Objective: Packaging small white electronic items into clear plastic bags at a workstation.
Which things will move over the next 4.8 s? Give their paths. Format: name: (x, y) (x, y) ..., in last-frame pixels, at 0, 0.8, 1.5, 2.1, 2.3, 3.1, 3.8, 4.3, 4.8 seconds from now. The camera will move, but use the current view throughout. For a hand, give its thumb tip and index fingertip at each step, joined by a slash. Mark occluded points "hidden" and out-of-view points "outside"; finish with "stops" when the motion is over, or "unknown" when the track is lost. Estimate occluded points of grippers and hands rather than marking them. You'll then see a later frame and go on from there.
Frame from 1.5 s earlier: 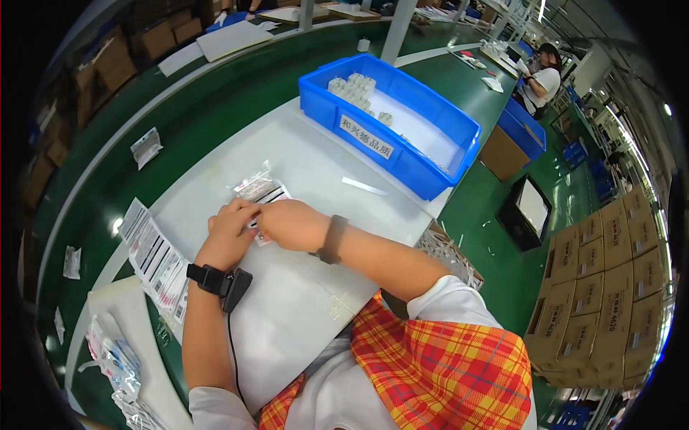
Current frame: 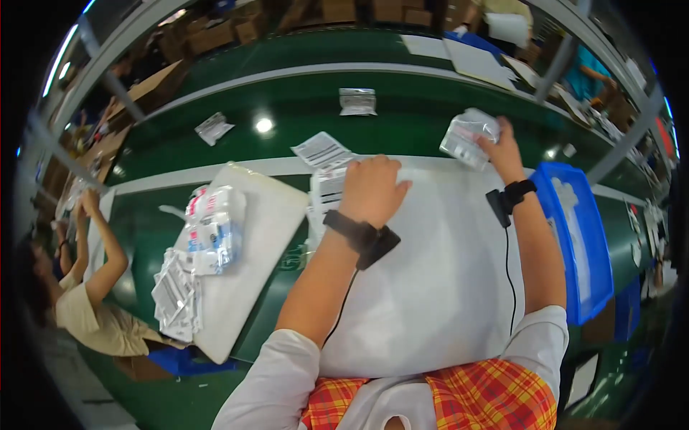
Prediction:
printed clear plastic bag: (332, 191) (475, 230) (457, 241) (453, 239) (462, 241) (457, 239) (465, 239) (459, 229) (452, 221)
white USB charger: hidden hidden hidden hidden hidden hidden hidden (552, 224) (465, 242)
left hand: (408, 190)/(395, 172) (463, 232)/(460, 213) (439, 228)/(455, 219) (439, 250)/(446, 225) (446, 254)/(458, 220) (444, 248)/(457, 229) (446, 247)/(463, 235) (439, 237)/(456, 220) (455, 242)/(462, 224)
right hand: (479, 136)/(496, 118) outside (479, 254)/(473, 240) (459, 295)/(449, 276) (481, 322)/(472, 306) (557, 303)/(551, 279) (581, 247)/(576, 234) (558, 233)/(555, 202) (462, 261)/(472, 232)

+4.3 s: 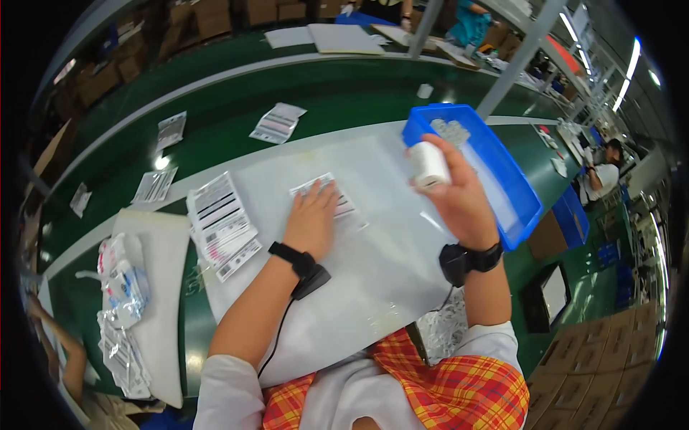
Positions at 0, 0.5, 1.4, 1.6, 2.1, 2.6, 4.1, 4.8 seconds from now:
printed clear plastic bag: (336, 202) (315, 197) (346, 190) (343, 179) (339, 198) (339, 195) (232, 99) (232, 99)
printed clear plastic bag: (219, 207) (219, 207) (219, 207) (219, 207) (219, 207) (219, 207) (219, 207) (332, 204)
white USB charger: (428, 166) (347, 213) (340, 216) (338, 208) hidden hidden hidden hidden
left hand: (321, 216)/(334, 194) (338, 216)/(342, 196) (337, 196)/(334, 194) (323, 180)/(331, 182) (331, 217)/(343, 210) (334, 214)/(342, 206) (342, 203)/(327, 191) (333, 205)/(333, 188)
right hand: (436, 172)/(427, 141) (350, 233)/(351, 201) (359, 190)/(351, 193) (358, 185)/(352, 197) (357, 221)/(352, 217) (352, 225)/(349, 224) (239, 180)/(239, 170) (350, 229)/(336, 224)

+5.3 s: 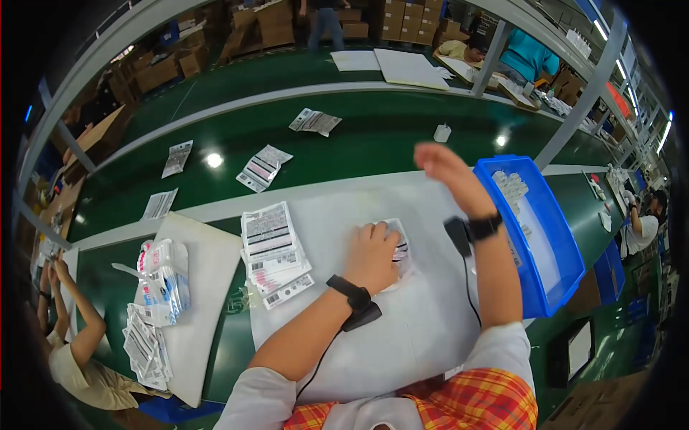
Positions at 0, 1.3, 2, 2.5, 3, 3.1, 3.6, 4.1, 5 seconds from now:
printed clear plastic bag: (394, 249) (400, 252) (385, 238) (393, 241) (405, 224) (409, 230) (413, 211) (402, 236) (407, 241)
white USB charger: hidden (434, 232) (413, 255) (405, 248) (401, 249) (400, 249) hidden hidden hidden
left hand: (394, 270)/(393, 236) (397, 265)/(408, 240) (393, 257)/(402, 236) (394, 254)/(398, 231) (404, 238)/(399, 224) (402, 240)/(399, 231) (394, 222)/(399, 220) (388, 261)/(399, 253) (396, 266)/(399, 251)
right hand: (428, 167)/(418, 150) (429, 245)/(438, 220) (411, 267)/(423, 236) (404, 261)/(411, 252) (451, 240)/(445, 224) (430, 248)/(427, 234) (433, 227)/(425, 226) (407, 272)/(397, 269) (509, 381)/(512, 378)

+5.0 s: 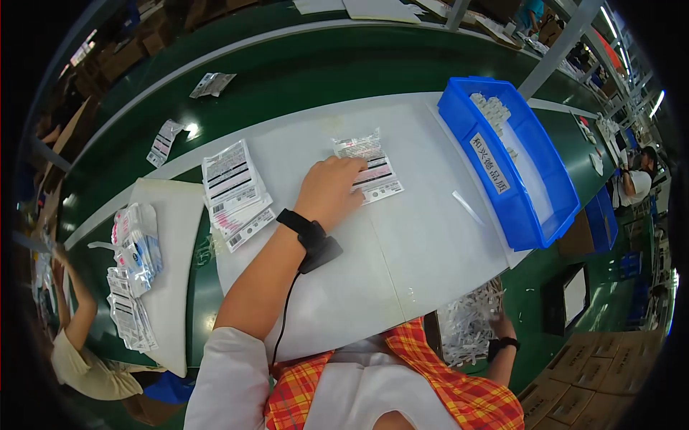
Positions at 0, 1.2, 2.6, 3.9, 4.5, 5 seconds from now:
printed clear plastic bag: (369, 169) (211, 86) stops
printed clear plastic bag: (230, 175) (211, 188) (361, 177) (341, 166) (346, 160) (364, 168)
white USB charger: hidden hidden (501, 154) (387, 155) (368, 192) hidden
left hand: (358, 194)/(359, 178) (371, 180)/(360, 169) (347, 189)/(356, 165) (364, 194)/(368, 178) (357, 174)/(360, 156) (356, 173)/(359, 138)
right hand: (500, 317)/(502, 314) (241, 179)/(237, 168) (502, 166)/(496, 147) (382, 171)/(395, 140) (368, 210)/(367, 175) (382, 169)/(382, 161)

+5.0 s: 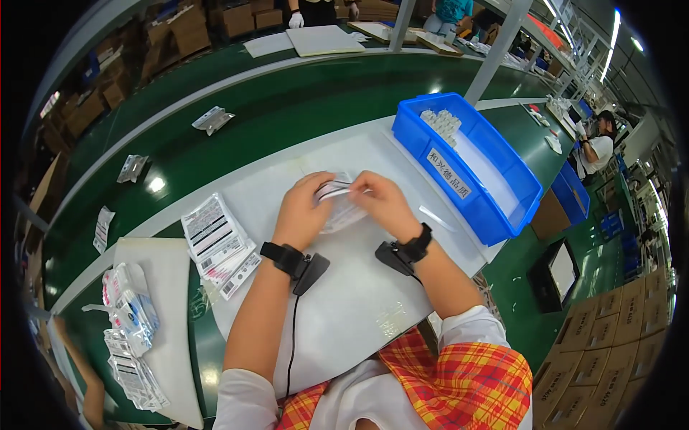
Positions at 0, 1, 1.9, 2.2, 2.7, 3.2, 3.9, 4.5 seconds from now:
printed clear plastic bag: (339, 201) (347, 179) (346, 200) (350, 199) (343, 201) (218, 100) stops
printed clear plastic bag: (212, 229) (212, 229) (212, 229) (212, 229) (212, 229) (212, 229) (212, 229) (327, 226)
left hand: (331, 206)/(329, 172) (323, 195)/(325, 190) (330, 225)/(338, 210) (339, 227)/(344, 209) (341, 229)/(331, 208) (350, 219)/(324, 202) (325, 198)/(329, 187) (328, 247)/(316, 199)
right hand: (354, 198)/(353, 191) (369, 183)/(365, 189) (404, 232)/(405, 230) (492, 293)/(493, 290) (390, 215)/(391, 208) (292, 106)/(293, 110) (326, 200)/(320, 196) (430, 258)/(410, 235)

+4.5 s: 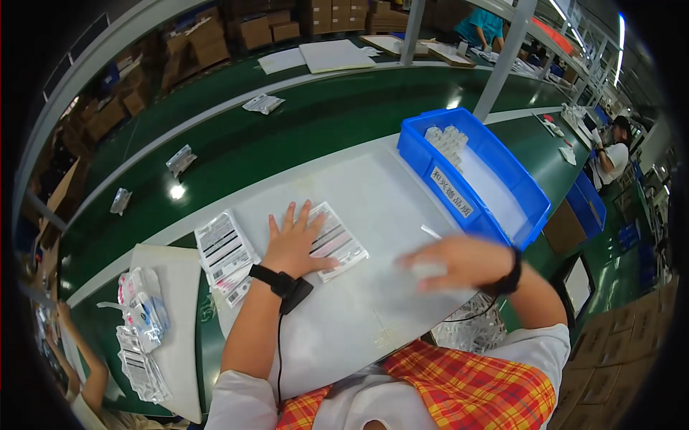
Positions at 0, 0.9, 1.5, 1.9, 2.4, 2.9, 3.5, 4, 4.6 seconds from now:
printed clear plastic bag: (335, 241) (337, 231) (322, 217) (327, 220) (322, 214) (329, 221) (335, 202) (345, 212) (340, 210)
white USB charger: hidden (520, 121) (343, 227) (353, 220) (336, 231) (335, 231) (333, 232) hidden hidden
left hand: (333, 262)/(324, 215) (338, 239)/(337, 223) (330, 231)/(330, 207) (325, 233)/(330, 208) (326, 231)/(322, 205) (323, 220)/(319, 196) (323, 204)/(330, 210) (318, 229)/(324, 226) (326, 242)/(336, 230)
right hand: (428, 278)/(410, 255) (502, 118)/(495, 109) (356, 242)/(346, 212) (347, 240)/(349, 212) (342, 249)/(344, 220) (345, 224)/(343, 216) (341, 216)/(338, 223) (366, 216)/(360, 212) (342, 254)/(341, 252)

